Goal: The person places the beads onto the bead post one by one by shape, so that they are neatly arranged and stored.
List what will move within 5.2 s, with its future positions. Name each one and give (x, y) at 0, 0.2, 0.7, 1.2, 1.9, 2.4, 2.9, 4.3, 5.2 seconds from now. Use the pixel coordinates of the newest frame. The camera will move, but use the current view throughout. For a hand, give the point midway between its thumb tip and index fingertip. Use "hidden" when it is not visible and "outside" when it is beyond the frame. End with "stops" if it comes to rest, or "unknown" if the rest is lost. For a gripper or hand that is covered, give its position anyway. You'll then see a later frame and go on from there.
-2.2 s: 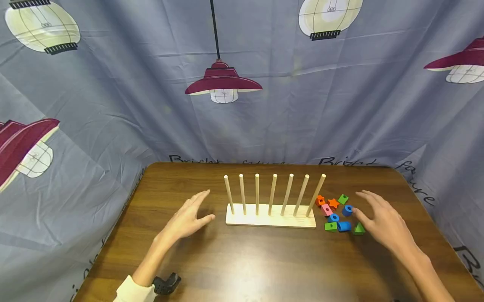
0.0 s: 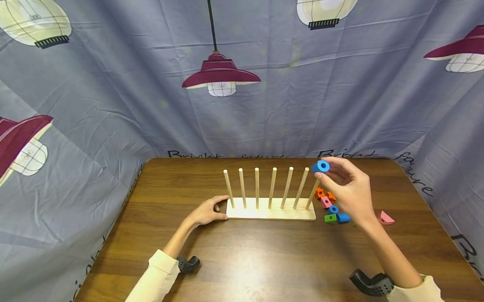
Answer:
blue cylinder bead: (321, 168) (298, 163) (235, 163) (224, 167) (227, 184) (232, 203) stops
blue cylinder bead: (343, 218) (343, 218) (343, 218) (343, 218) (343, 218) (343, 218) (343, 218) (343, 217) (327, 200)
right hand: (327, 168) (301, 166) (236, 164) (226, 167) (231, 184) (236, 203) (239, 206) (348, 219) (331, 202)

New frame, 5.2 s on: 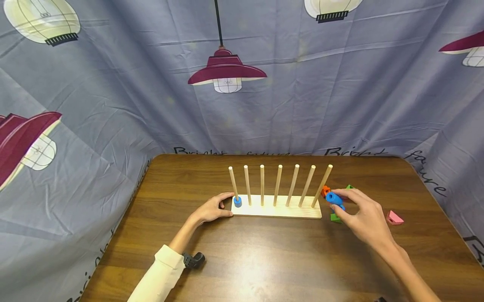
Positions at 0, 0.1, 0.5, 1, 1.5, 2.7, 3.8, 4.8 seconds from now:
blue cylinder bead: (334, 199) (325, 196) (282, 180) (237, 166) (229, 162) (234, 186) (236, 198) (236, 198)
right hand: (338, 201) (329, 199) (285, 183) (240, 167) (231, 163) (236, 186) (261, 215) (345, 207)

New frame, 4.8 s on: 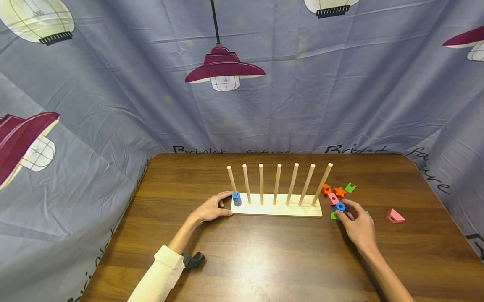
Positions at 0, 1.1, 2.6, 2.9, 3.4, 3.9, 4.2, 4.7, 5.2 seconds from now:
blue cylinder bead: (340, 207) (342, 189) (228, 163) (229, 168) (233, 186) (235, 191) stops
right hand: (346, 206) (346, 188) (229, 162) (230, 167) (236, 185) (240, 192) (252, 200) (310, 207) (343, 214)

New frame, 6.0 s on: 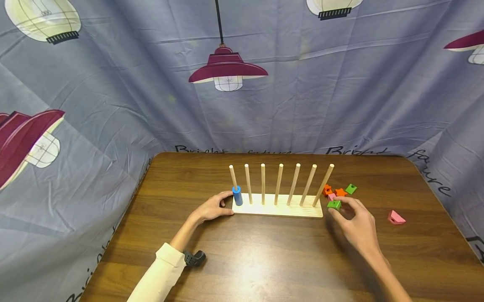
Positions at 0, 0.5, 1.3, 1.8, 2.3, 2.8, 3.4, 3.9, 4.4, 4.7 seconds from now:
green triangle bead: (334, 205) (316, 189) (254, 165) (245, 165) (247, 171) (250, 193) (251, 200) stops
right hand: (338, 205) (318, 189) (256, 166) (248, 166) (252, 171) (253, 193) (256, 200) (271, 206) (360, 209) (378, 218)

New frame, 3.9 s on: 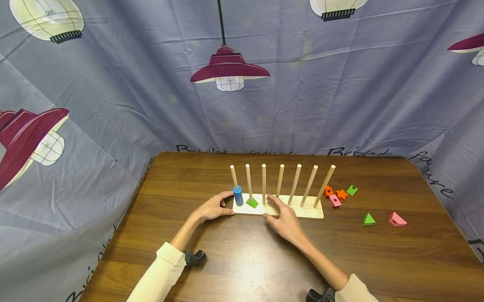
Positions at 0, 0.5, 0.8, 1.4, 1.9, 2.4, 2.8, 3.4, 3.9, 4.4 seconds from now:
green triangle bead: (369, 220) (369, 220) (369, 218) (362, 217) (340, 191) (278, 172) (250, 163) (248, 173) (251, 198) (252, 200)
right hand: (271, 206) (361, 211) (379, 219) (368, 216) (348, 194) (284, 173) (254, 163) (254, 172) (256, 198) (269, 205)

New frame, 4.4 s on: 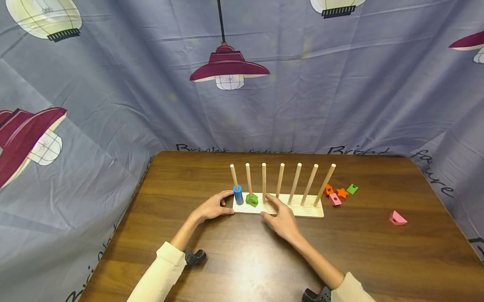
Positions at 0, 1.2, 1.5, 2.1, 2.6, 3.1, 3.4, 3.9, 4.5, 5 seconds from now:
green triangle bead: (352, 189) (352, 189) (352, 189) (352, 188) (357, 169) (322, 151) (276, 158) (247, 162) (248, 168) (251, 193)
right hand: (269, 204) (365, 187) (360, 186) (358, 188) (366, 169) (331, 153) (284, 158) (252, 163) (252, 168) (255, 194)

